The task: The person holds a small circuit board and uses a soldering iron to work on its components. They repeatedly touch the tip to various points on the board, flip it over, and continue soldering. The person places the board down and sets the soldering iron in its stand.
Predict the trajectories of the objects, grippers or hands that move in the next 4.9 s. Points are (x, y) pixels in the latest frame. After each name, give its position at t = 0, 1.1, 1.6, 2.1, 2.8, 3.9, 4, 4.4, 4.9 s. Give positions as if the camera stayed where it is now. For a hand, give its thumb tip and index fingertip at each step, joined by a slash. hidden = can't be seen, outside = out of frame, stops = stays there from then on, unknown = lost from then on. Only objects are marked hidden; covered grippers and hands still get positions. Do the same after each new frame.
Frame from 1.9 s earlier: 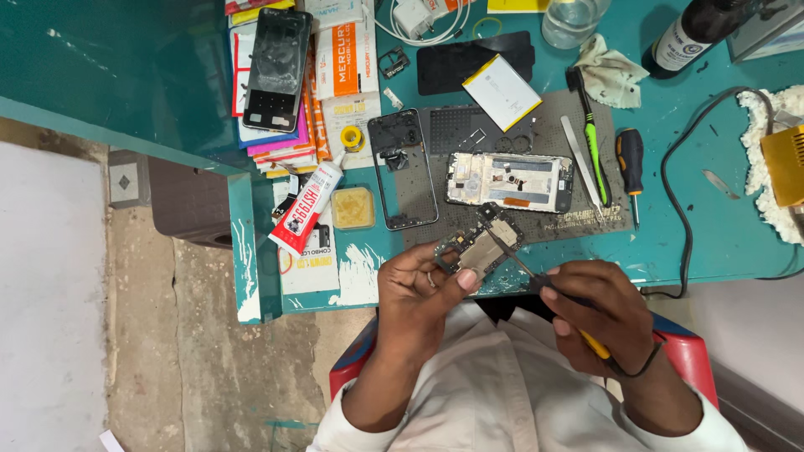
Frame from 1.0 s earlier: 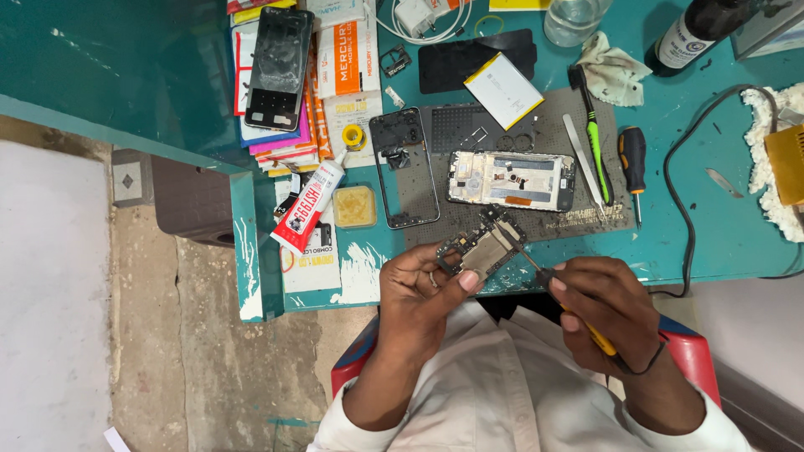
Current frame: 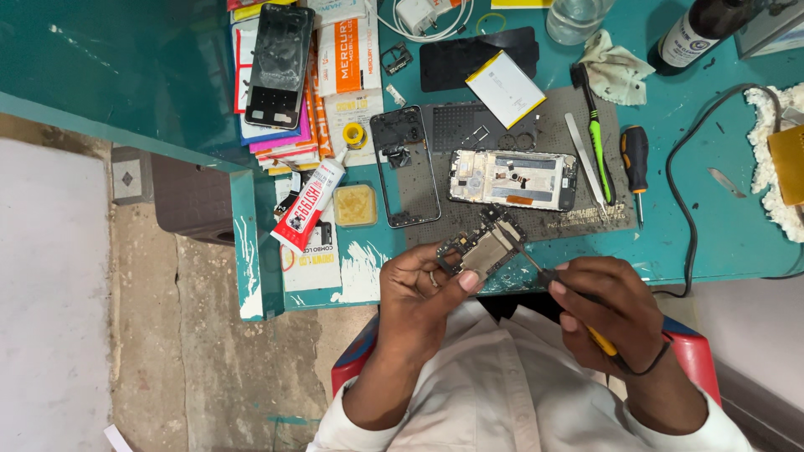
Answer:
yellow-handled soldering iron: (574, 308) (574, 308) (568, 311) (566, 308) (554, 322) stops
right hand: (562, 304)/(557, 287) (561, 307)/(558, 290) (555, 311)/(550, 293) (556, 307)/(552, 291) (546, 328)/(537, 309) (551, 318)/(544, 303) stops

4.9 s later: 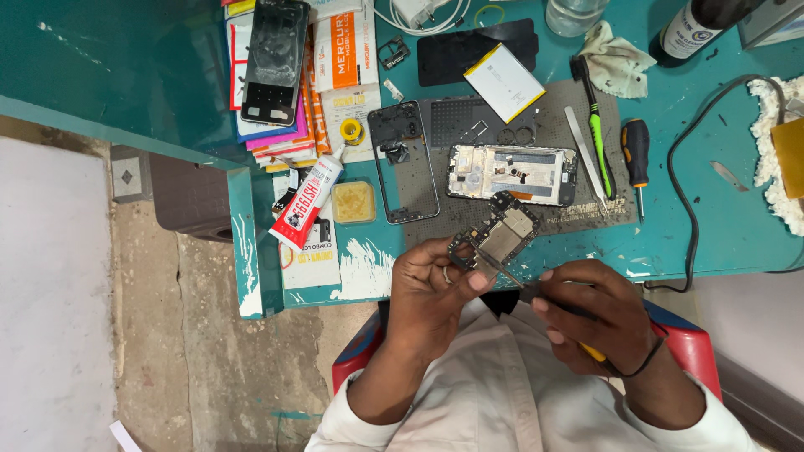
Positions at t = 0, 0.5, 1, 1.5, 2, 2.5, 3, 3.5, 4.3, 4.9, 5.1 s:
small phone circuit board: (495, 236) (500, 242) (511, 252) (510, 253) (507, 247) (494, 237) (497, 241) (492, 240) (495, 239) (490, 238) (500, 239)
yellow-handled soldering iron: (557, 316) (574, 302) (570, 303) (569, 304) (572, 305) (556, 317) (574, 307) (584, 302) (564, 314) (568, 305) (570, 305)
left hand: (482, 276)/(470, 244) (483, 282)/(473, 252) (492, 294)/(478, 257) (491, 294)/(478, 258) (488, 282)/(477, 257) (479, 275)/(467, 248) (481, 278)/(468, 251) (474, 280)/(460, 255) (478, 277)/(466, 250) (475, 275)/(464, 250) (482, 277)/(471, 251)
right hand: (551, 319)/(539, 303) (560, 303)/(556, 285) (555, 304)/(549, 283) (554, 305)/(549, 286) (557, 308)/(554, 285) (546, 323)/(535, 302) (563, 306)/(558, 290) (571, 298)/(568, 280) (555, 318)/(546, 298) (558, 308)/(551, 288) (555, 308)/(550, 286)

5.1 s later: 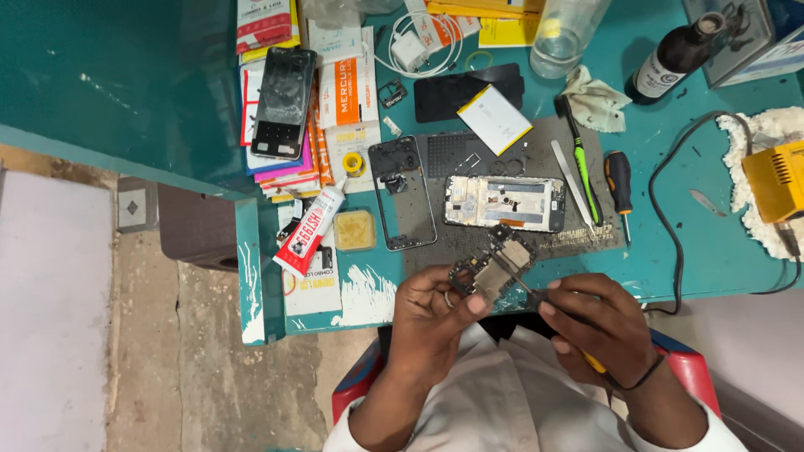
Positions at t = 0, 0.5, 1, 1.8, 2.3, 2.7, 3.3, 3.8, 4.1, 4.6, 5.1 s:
small phone circuit board: (494, 264) (490, 264) (464, 269) (462, 264) (485, 288) (486, 284) (497, 281) (518, 286) (531, 284) (546, 272) (532, 277)
yellow-handled soldering iron: (563, 326) (571, 331) (590, 322) (585, 325) (554, 330) (560, 326) (567, 316) (607, 267) (588, 270) (614, 264) (611, 261)
left hand: (478, 300)/(467, 276) (471, 293)/(463, 264) (458, 278)/(444, 244) (473, 281)/(458, 245) (486, 301)/(443, 231) (489, 300)/(438, 224) (498, 296)/(449, 215) (506, 307)/(516, 304) (520, 310)/(529, 304) (523, 289)/(517, 257) (516, 303)/(504, 257)
right hand: (549, 329)/(543, 308) (560, 341)/(548, 312) (586, 336)/(574, 303) (577, 342)/(567, 307) (544, 328)/(535, 308) (553, 320)/(540, 305) (562, 316)/(554, 296) (582, 286)/(592, 244) (551, 292)/(568, 245) (566, 285)/(596, 241) (561, 284)/(591, 239)

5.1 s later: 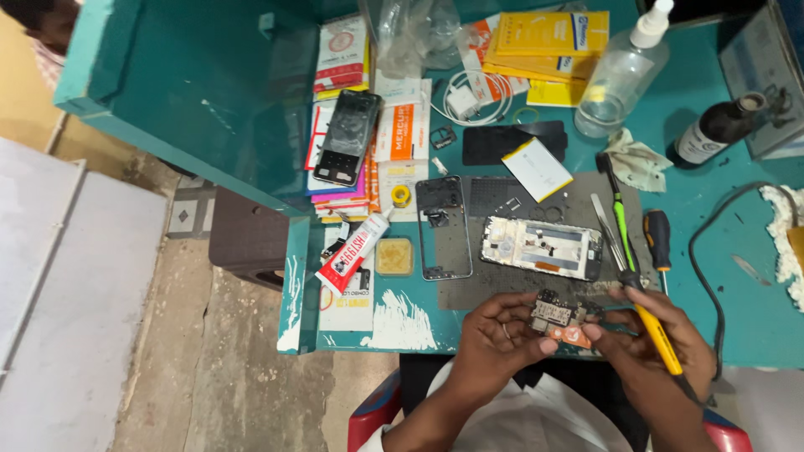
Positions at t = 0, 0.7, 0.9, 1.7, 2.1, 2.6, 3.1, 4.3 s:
small phone circuit board: (565, 321) (544, 296) (523, 286) (528, 278) (529, 274) (530, 271) (531, 267) (536, 277)
yellow-handled soldering iron: (647, 315) (685, 309) (682, 335) (601, 366) (605, 361) (603, 359) (590, 368) (602, 356)
left hand: (548, 345)/(538, 298) (540, 331)/(511, 273) (521, 318)/(486, 265) (514, 309)/(485, 262) (518, 310)/(488, 265) (519, 308)/(487, 264) (515, 303)/(487, 262) (520, 314)/(492, 272)
right hand: (594, 332)/(627, 290) (665, 326)/(672, 292) (711, 367)/(673, 320) (591, 363)/(586, 338) (590, 356)/(588, 336) (590, 355)/(589, 329) (575, 367)/(569, 344) (588, 352)/(586, 332)

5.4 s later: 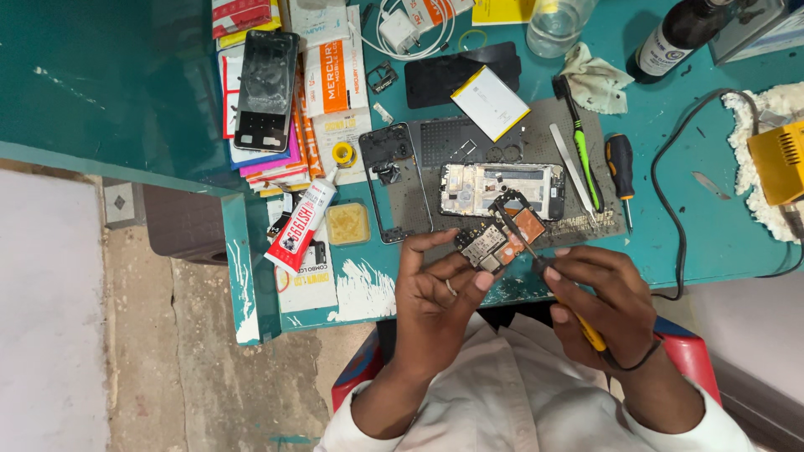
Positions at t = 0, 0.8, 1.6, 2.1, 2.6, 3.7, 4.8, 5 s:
small phone circuit board: (500, 234) (487, 223) (493, 233) (503, 242) (505, 244) (505, 246) (495, 236) (507, 253)
yellow-handled soldering iron: (567, 300) (558, 317) (593, 301) (576, 307) (573, 306) (576, 322) (596, 305) (631, 279)
right hand: (551, 296)/(549, 275) (542, 317)/(535, 299) (580, 297)/(578, 273) (561, 304)/(557, 284) (558, 301)/(553, 285) (565, 321)/(562, 299) (581, 297)/(582, 277) (636, 302)/(622, 257)

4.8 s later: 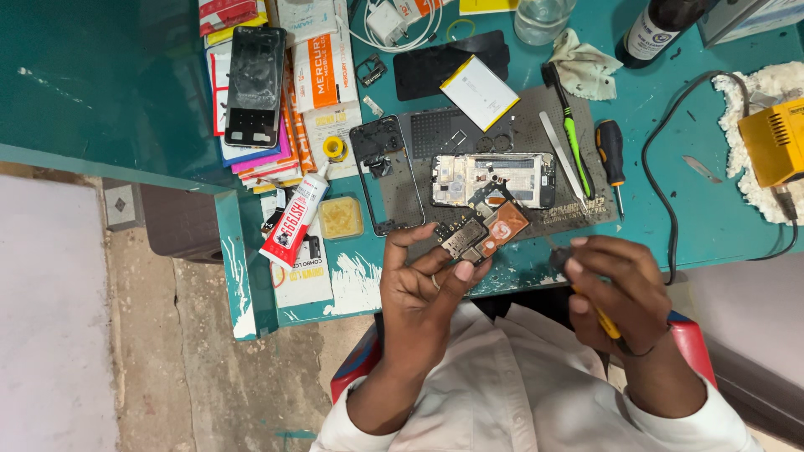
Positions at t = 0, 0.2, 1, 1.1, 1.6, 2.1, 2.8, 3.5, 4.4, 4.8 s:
small phone circuit board: (484, 225) (496, 242) (518, 265) (517, 264) (475, 244) (456, 238) (468, 236) (487, 251) stops
yellow-handled soldering iron: (584, 290) (617, 263) (608, 257) (604, 260) (616, 270) (634, 273) (615, 296) (587, 299) (593, 290) (593, 294)
left hand: (466, 268)/(435, 226) (473, 272)/(450, 231) (517, 284)/(495, 260) (511, 281)/(498, 256) (469, 252)/(464, 214) (446, 244)/(439, 223) (443, 242)/(436, 213) (452, 244)/(458, 216) stops
right hand: (569, 283)/(570, 263) (622, 285)/(607, 242) (546, 279)/(589, 235) (543, 279)/(584, 238) (598, 285)/(599, 248) (654, 285)/(633, 236) (612, 298)/(601, 264) (579, 296)/(569, 279) (585, 288)/(571, 267) (582, 288)/(570, 268)

